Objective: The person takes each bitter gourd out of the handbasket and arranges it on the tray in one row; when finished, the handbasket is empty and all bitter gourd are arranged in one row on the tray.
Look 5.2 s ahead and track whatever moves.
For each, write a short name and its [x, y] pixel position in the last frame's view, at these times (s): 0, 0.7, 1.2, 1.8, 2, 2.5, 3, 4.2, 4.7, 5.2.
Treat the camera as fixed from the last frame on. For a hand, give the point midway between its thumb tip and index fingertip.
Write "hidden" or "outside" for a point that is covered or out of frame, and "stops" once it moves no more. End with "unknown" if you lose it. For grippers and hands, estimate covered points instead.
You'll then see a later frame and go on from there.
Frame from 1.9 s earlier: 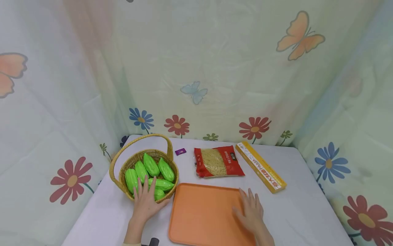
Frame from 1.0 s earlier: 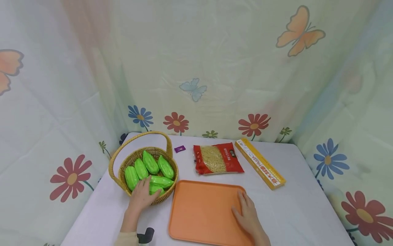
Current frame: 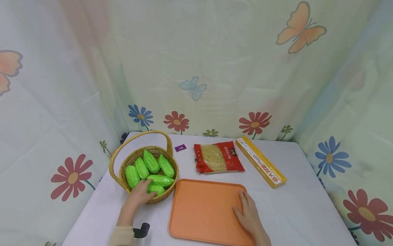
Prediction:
green bitter gourd: [161, 180] [161, 180] [161, 180] [163, 181] [163, 181] [163, 181] [163, 180] [165, 172] [174, 178] [181, 186]
left hand: [163, 186] [166, 180] [168, 177] [172, 180] [173, 181] [173, 181] [173, 180] [176, 170] [185, 171] [192, 177]

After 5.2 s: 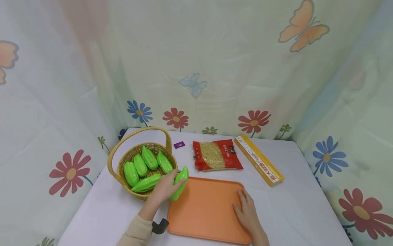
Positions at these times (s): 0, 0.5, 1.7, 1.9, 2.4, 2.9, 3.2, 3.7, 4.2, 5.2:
green bitter gourd: [180, 184] [183, 194] [182, 197] [182, 198] [179, 200] stops
left hand: [191, 175] [194, 186] [191, 190] [191, 192] [188, 193] [185, 190] [179, 182] [168, 169] [163, 164] [166, 158]

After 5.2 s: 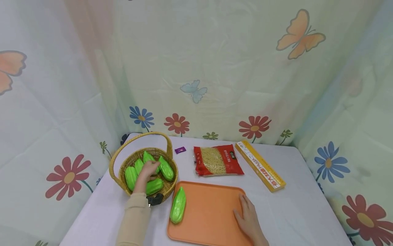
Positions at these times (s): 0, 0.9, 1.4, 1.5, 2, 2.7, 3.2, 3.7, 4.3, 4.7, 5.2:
green bitter gourd: [166, 169] [166, 169] [168, 169] [168, 169] [168, 168] [168, 169] [169, 168] [168, 165] [172, 166] [176, 167] [183, 174]
left hand: [167, 162] [170, 161] [172, 161] [172, 161] [171, 161] [174, 161] [174, 159] [173, 158] [178, 157] [183, 159] [190, 167]

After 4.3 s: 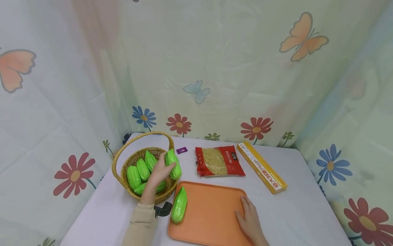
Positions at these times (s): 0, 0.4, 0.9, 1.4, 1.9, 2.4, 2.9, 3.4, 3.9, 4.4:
green bitter gourd: [174, 165] [178, 167] [184, 174] [188, 182] [189, 191] [193, 200] [193, 203] [193, 207] [193, 208] [191, 208]
left hand: [179, 157] [184, 159] [192, 167] [197, 175] [197, 185] [201, 195] [206, 199] [204, 202] [206, 200] [198, 190]

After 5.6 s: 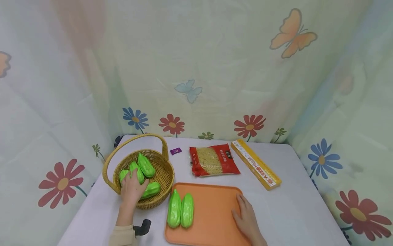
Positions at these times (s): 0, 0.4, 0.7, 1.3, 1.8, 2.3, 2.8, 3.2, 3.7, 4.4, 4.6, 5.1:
green bitter gourd: [149, 190] [149, 190] [149, 190] [149, 187] [149, 188] [149, 188] [150, 188] [150, 187] [151, 187] [152, 189] [152, 187] [150, 181]
left hand: [150, 174] [153, 176] [153, 180] [157, 184] [158, 186] [158, 187] [159, 188] [159, 188] [159, 189] [162, 189] [162, 188] [159, 180]

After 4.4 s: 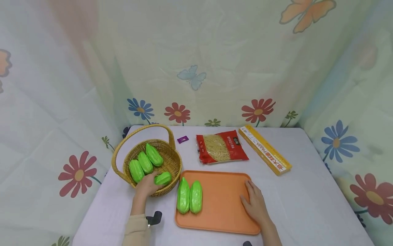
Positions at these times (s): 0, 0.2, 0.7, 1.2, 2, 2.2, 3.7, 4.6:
green bitter gourd: [160, 179] [160, 178] [158, 173] [157, 171] [164, 168] [167, 168] [194, 176] [210, 191]
left hand: [171, 179] [171, 177] [167, 170] [166, 164] [170, 159] [174, 159] [202, 166] [218, 180]

